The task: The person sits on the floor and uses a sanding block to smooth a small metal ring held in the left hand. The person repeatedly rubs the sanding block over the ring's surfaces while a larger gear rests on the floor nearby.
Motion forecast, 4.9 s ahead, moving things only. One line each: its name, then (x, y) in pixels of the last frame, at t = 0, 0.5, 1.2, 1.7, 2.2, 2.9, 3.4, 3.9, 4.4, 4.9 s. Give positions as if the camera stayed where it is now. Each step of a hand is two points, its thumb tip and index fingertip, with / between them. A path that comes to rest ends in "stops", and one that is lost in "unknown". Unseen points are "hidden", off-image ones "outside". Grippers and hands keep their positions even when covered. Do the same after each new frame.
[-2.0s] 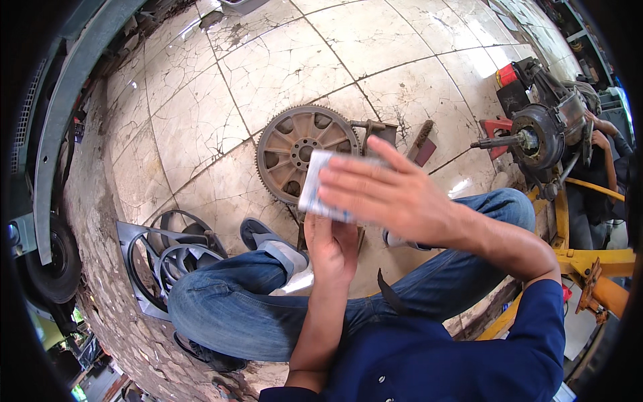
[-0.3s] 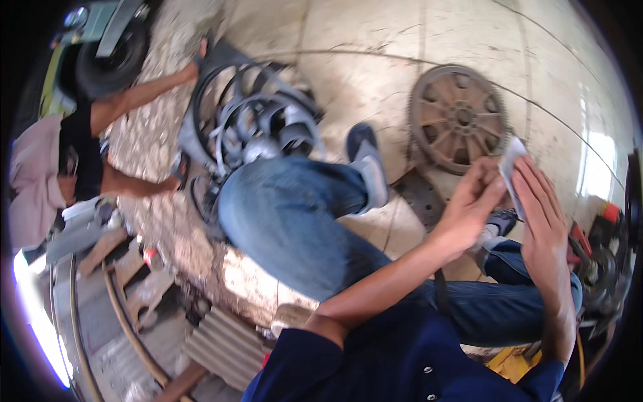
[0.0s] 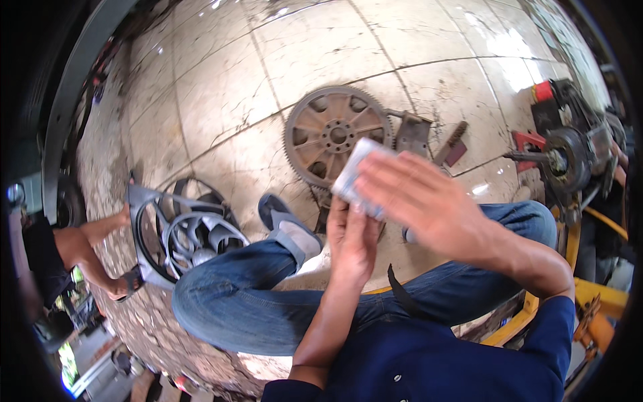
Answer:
folded white-backed sandpaper: (363, 179) (360, 187) (375, 176) (375, 166) (376, 163) (372, 166) (372, 168) (369, 176) (369, 171) (398, 132)
right hand: (393, 220)/(359, 190) (394, 210)/(361, 180) (405, 202)/(371, 179) (401, 204)/(367, 174) (399, 212)/(361, 184) (399, 213)/(362, 184) (398, 208)/(360, 180) (396, 210)/(363, 181) (396, 215)/(363, 185) (427, 165)/(396, 135)

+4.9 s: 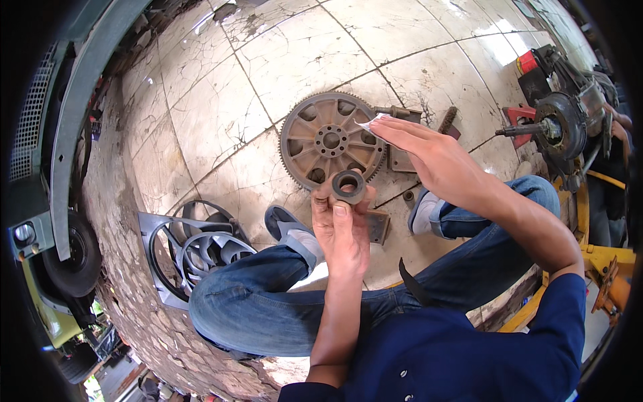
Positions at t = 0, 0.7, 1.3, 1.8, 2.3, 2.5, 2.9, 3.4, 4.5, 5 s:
folded white-backed sandpaper: (377, 126) (377, 123) (366, 144) (355, 173) (359, 167) (362, 158) (367, 160) (372, 161) (375, 173) (378, 173)
small metal ring: (349, 186) (362, 191) (359, 182) (354, 186) (350, 190) (348, 191) (348, 190) (364, 187) (366, 182) (375, 195)
left hand: (341, 203)/(336, 177) (362, 214)/(346, 167) (353, 201)/(344, 169) (357, 196)/(342, 175) (339, 196)/(338, 177) (345, 202)/(350, 183) (356, 190)/(354, 180) (371, 188)/(364, 183) (371, 188)/(369, 184) (375, 192)/(372, 185)
right hand: (411, 153)/(374, 129) (414, 150)/(376, 126) (402, 168)/(364, 146) (382, 204)/(343, 190) (379, 202)/(342, 182) (382, 196)/(345, 171) unknown

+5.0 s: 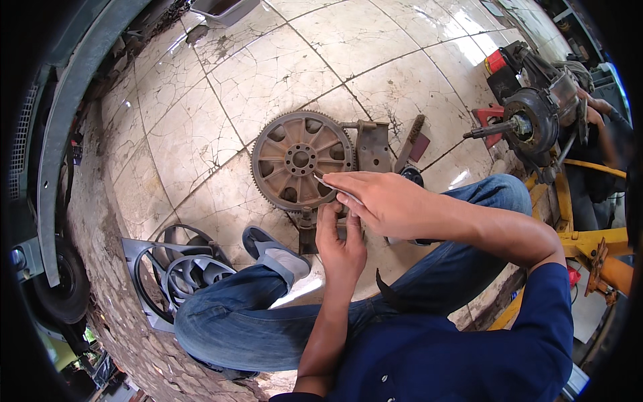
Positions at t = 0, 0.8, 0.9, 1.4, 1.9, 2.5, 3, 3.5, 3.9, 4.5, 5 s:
folded white-backed sandpaper: (339, 190) (330, 195) (327, 193) (349, 155) (332, 194) (341, 191) (334, 189) (345, 157) (339, 172) (335, 193) (335, 194)
small metal ring: (341, 210) (325, 212) (326, 210) (327, 203) (330, 208) (344, 214) (332, 205) (319, 196) (331, 201) (333, 202) (327, 199)
left hand: (341, 207)/(338, 200) (333, 202)/(337, 200) (331, 201)/(336, 200) (337, 218)/(335, 203) (341, 212)/(333, 205) (350, 208)/(344, 201) (341, 203)/(344, 199) (328, 203)/(328, 194) (342, 214)/(341, 199) (343, 208)/(335, 199) (335, 205)/(332, 199)
right hand: (345, 202)/(332, 179) (343, 209)/(327, 182) (339, 210)/(324, 183) (356, 168)/(337, 144) (344, 214)/(316, 183) (344, 205)/(334, 178) (340, 204)/(335, 177) (346, 172)/(331, 145) (346, 185)/(326, 158) (341, 209)/(326, 178) (342, 208)/(332, 180)

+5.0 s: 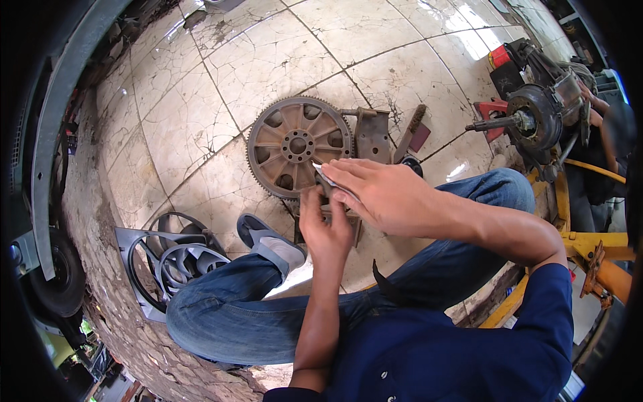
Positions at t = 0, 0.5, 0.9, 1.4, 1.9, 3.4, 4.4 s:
folded white-backed sandpaper: (335, 182) (338, 175) (336, 174) (331, 176) (330, 175) (323, 176) (325, 173)
left hand: (334, 193)/(330, 187) (350, 196)/(344, 184) (340, 193)/(342, 183) (342, 195)/(335, 184) (339, 195)/(329, 188) (334, 194)/(332, 191) (343, 197)/(338, 195)

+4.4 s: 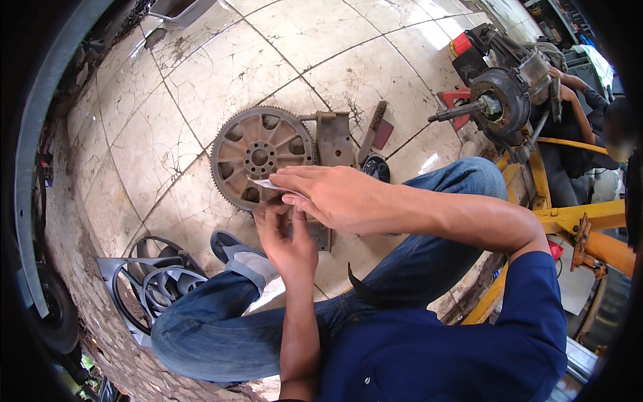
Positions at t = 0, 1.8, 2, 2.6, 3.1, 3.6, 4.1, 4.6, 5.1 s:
folded white-backed sandpaper: (277, 187) (261, 193) (266, 191) (268, 190) (282, 200) (282, 195) (281, 195) (281, 190) (281, 204)
small metal ring: hidden (278, 216) (281, 216) (281, 213) (281, 206) (296, 209) (281, 203) (284, 199) (251, 198)
left hand: (302, 207)/(296, 206) (286, 225)/(280, 199) (286, 226)/(277, 197) (287, 214)/(279, 195) (296, 207)/(286, 198) (304, 207)/(296, 202) (292, 203)/(285, 196) (295, 203)/(289, 197) (266, 201)/(264, 195)
right hand: (289, 204)/(280, 181) (298, 218)/(252, 196) (295, 223)/(252, 197) (292, 224)/(256, 196) (297, 212)/(271, 188) (296, 206)/(273, 183) stops

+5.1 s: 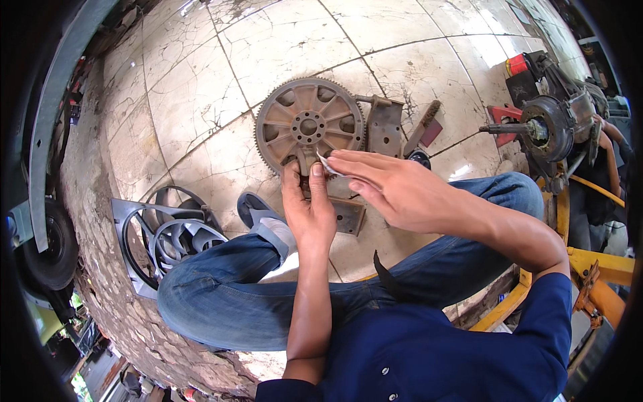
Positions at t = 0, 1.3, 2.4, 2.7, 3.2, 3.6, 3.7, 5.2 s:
folded white-backed sandpaper: (344, 172) (339, 169) (334, 170) (329, 161) (337, 171) (345, 164) (342, 164) (338, 170)
small metal ring: (304, 162) (337, 183) (316, 176) (324, 182) (335, 182) (338, 176) (325, 170) (331, 181)
left hand: (321, 168)/(318, 162) (340, 177)/(348, 176) (308, 179)/(329, 182) (316, 190)/(328, 171) (330, 181)/(339, 177) (341, 177)/(347, 178) (326, 172)/(338, 173) (324, 174)/(340, 172)
right hand: (355, 178)/(338, 150) (356, 187)/(324, 154) (355, 190)/(325, 156) (358, 192)/(321, 157) (352, 192)/(328, 155) (355, 179)/(335, 155) (355, 181)/(334, 157) (353, 187)/(326, 161)

